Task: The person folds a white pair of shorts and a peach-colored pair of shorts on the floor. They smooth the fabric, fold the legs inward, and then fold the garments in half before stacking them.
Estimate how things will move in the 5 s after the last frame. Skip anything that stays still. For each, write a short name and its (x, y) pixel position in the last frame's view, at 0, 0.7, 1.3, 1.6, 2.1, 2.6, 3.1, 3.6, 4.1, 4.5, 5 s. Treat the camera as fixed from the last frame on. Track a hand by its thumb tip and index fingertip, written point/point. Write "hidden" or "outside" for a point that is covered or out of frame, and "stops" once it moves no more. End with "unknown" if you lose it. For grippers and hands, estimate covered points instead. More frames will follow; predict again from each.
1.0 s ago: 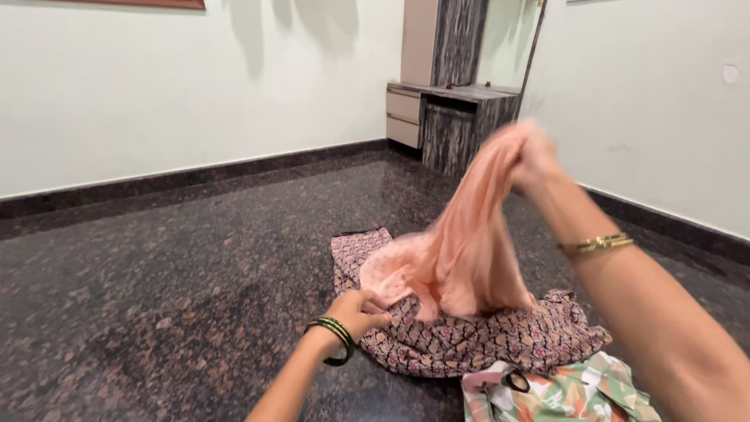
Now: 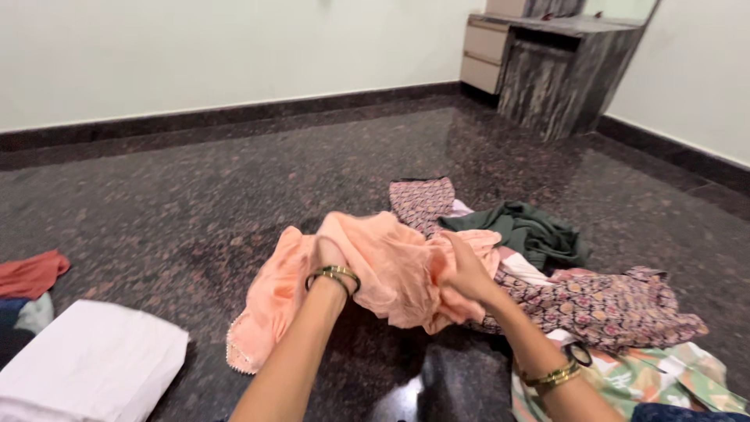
peach-colored garment: (381, 272) (388, 241) (370, 291) (341, 319) (353, 305) (334, 321) (330, 350) (340, 345) (341, 306) (350, 257) (375, 282)
left hand: (366, 215)/(337, 207) (315, 182)/(303, 170) (300, 246)/(300, 240) (307, 319)/(299, 284) (311, 320)/(309, 292) (249, 275)/(262, 295) (310, 344)/(276, 327) (346, 305)/(336, 272) (239, 228)/(251, 234) (265, 235)/(271, 230) (347, 233)/(357, 245)
right hand: (439, 276)/(437, 226) (454, 262)/(445, 245) (455, 242)/(444, 244) (404, 372)/(403, 318) (398, 299)/(390, 279) (414, 287)/(419, 269) (376, 380)/(385, 372) (351, 316)/(352, 310) (444, 228)/(434, 229) (484, 272)/(495, 254) (371, 277)/(371, 277)

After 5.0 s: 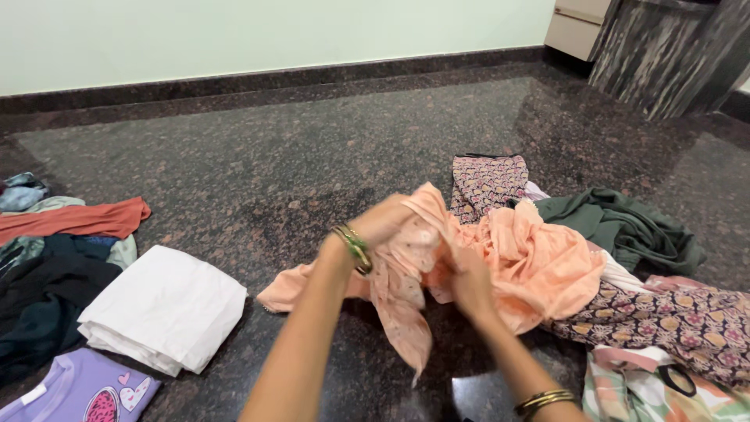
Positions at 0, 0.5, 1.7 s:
peach-colored garment: (451, 264) (456, 283) (469, 285)
left hand: (427, 206)/(436, 220) (483, 218)/(476, 205) (493, 250)/(499, 210)
right hand: (445, 257)/(443, 256) (495, 185)/(480, 192) (559, 198)/(533, 190)

